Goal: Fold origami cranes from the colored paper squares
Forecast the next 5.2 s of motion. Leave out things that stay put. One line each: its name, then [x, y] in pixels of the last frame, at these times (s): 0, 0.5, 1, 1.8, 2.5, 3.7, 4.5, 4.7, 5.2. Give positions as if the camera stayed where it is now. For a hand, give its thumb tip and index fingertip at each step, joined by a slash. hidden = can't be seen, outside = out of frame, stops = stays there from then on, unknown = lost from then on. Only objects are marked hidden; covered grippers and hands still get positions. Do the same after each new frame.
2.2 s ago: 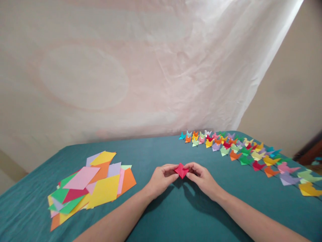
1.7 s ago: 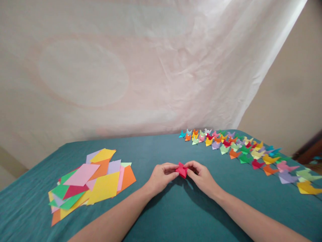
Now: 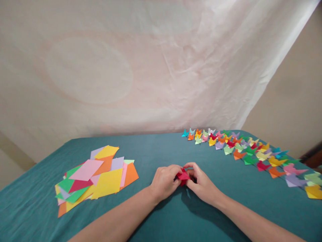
left hand: [178, 179]/[184, 175] [179, 178]/[181, 175] [178, 176]/[184, 170] [177, 179]/[183, 176] [177, 178]/[177, 179] [178, 178]/[182, 173] [180, 175]/[181, 173] [179, 176]/[182, 173] [183, 175]/[182, 180]
right hand: [187, 181]/[184, 171] [186, 180]/[182, 174] [187, 178]/[184, 178] [188, 178]/[184, 177] [187, 177]/[184, 177] [192, 175]/[186, 172] [184, 175]/[182, 176] stops

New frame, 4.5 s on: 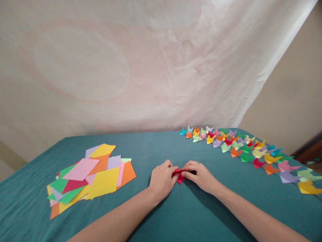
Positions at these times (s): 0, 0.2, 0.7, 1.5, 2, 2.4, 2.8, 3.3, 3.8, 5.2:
left hand: [178, 174]/[179, 171] [177, 174]/[180, 171] [181, 173]/[180, 179] [178, 173]/[182, 170] [179, 172]/[182, 169] [180, 172]/[182, 171] [180, 173]/[183, 171] [182, 175]/[184, 169] [183, 179]/[184, 170] [177, 176]/[183, 173]

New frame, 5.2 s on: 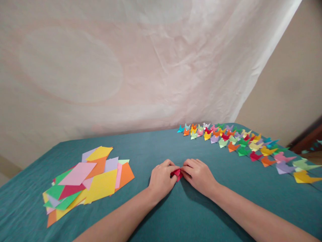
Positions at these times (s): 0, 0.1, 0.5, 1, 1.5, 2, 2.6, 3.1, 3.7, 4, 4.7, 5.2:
left hand: [176, 174]/[181, 171] [176, 175]/[182, 172] [177, 175]/[180, 172] [177, 177]/[180, 172] [177, 178]/[181, 172] [178, 178]/[182, 171] [179, 179]/[182, 171] [177, 182]/[182, 171] [176, 184]/[181, 174] [173, 184]/[182, 178] [169, 190]/[179, 185] [163, 192]/[181, 185]
right hand: [182, 171]/[181, 172] [182, 170]/[182, 172] [183, 170]/[184, 173] [185, 171]/[180, 171] [187, 173]/[181, 175] [186, 178]/[183, 176] [187, 178]/[182, 176] [188, 177]/[184, 175] [187, 176]/[182, 173] [187, 175]/[182, 174] [189, 180]/[181, 176] [193, 182]/[180, 180]

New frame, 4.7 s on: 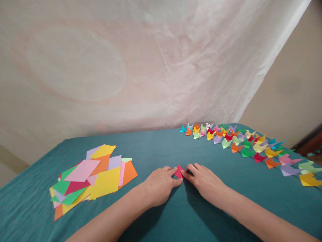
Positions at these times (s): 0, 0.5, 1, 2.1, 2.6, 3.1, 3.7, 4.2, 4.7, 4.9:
left hand: [172, 188]/[182, 184] [166, 190]/[184, 184] [167, 188]/[178, 179] [175, 170]/[174, 167] [174, 170]/[176, 167] [172, 167]/[177, 166] [176, 167]/[177, 166] [178, 167]/[177, 164] stops
right hand: [191, 179]/[184, 175] [196, 181]/[183, 179] [201, 185]/[181, 182] [183, 168]/[181, 168] [179, 166]/[174, 165] [179, 164]/[175, 164] [179, 165]/[175, 165] [180, 165]/[175, 164] [179, 164]/[175, 163] [180, 164]/[178, 163]

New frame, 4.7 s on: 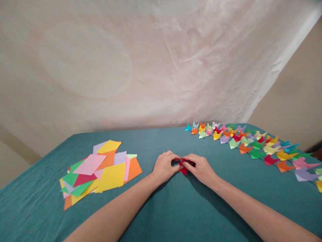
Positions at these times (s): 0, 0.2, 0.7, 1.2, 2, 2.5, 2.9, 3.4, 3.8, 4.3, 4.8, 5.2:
left hand: [183, 166]/[181, 161] [183, 166]/[182, 161] [183, 165]/[182, 161] [180, 165]/[182, 161] [180, 164]/[183, 163] [179, 164]/[181, 165] [180, 166]/[179, 166] [179, 165]/[178, 167] [177, 166]/[182, 165] [177, 168]/[181, 167] [176, 167]/[181, 166] [175, 166]/[181, 166]
right hand: [184, 163]/[180, 162] [185, 163]/[183, 161] [185, 164]/[183, 164] [183, 163]/[181, 163] [185, 164]/[181, 163] [186, 165]/[181, 164] [186, 166]/[181, 165] [186, 166]/[181, 165] [187, 166]/[181, 165] [187, 167]/[180, 165] stops

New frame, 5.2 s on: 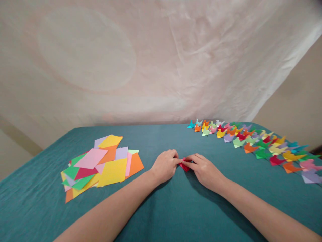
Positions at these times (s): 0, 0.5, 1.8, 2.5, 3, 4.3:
left hand: [177, 163]/[183, 163] [177, 164]/[182, 164] [177, 164]/[182, 164] [179, 164]/[182, 164] [176, 163]/[183, 163] [185, 171]/[187, 169]
right hand: [191, 166]/[181, 164] [191, 167]/[182, 167] [208, 175]/[184, 173] [201, 166]/[184, 169] [193, 166]/[182, 163] [206, 174]/[185, 174]

